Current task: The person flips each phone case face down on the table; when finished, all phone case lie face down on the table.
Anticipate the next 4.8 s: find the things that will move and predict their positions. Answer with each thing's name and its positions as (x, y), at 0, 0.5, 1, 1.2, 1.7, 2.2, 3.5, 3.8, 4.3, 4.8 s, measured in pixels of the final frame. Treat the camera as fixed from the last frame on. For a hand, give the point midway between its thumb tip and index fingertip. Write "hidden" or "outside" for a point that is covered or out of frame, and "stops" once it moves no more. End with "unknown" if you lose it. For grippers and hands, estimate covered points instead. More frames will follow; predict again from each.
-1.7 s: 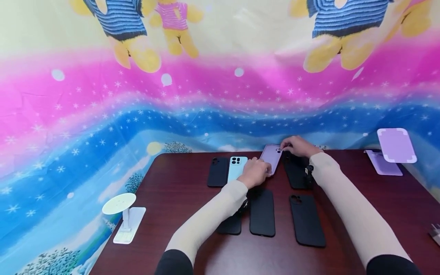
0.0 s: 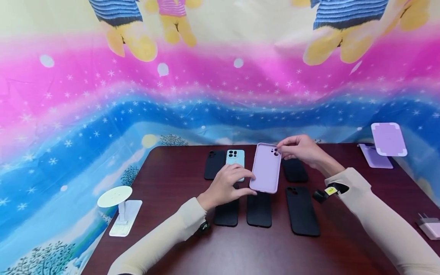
lavender phone case: (266, 168) (270, 173) (267, 172) (268, 174) (269, 174) (270, 174) (265, 173) (264, 170) (266, 164) (265, 151)
left hand: (258, 186) (263, 191) (262, 190) (263, 191) (262, 192) (265, 192) (263, 184) (260, 181) (264, 174) (265, 163)
right hand: (280, 149) (277, 151) (279, 150) (278, 152) (282, 149) (274, 153) (274, 152) (276, 149) (278, 142) (275, 134)

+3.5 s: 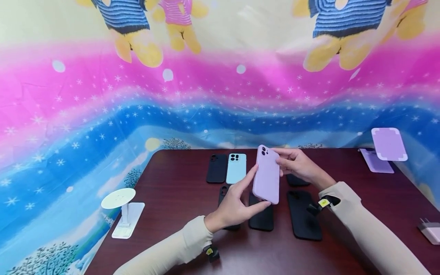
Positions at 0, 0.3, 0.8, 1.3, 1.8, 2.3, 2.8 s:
lavender phone case: (267, 175) (265, 173) (268, 167) (266, 155) (267, 163) (266, 169) (264, 169)
left hand: (264, 186) (262, 182) (265, 176) (266, 165) (265, 179) (264, 183) (263, 182)
right hand: (275, 155) (277, 152) (279, 146) (276, 138) (275, 149) (273, 156) (271, 157)

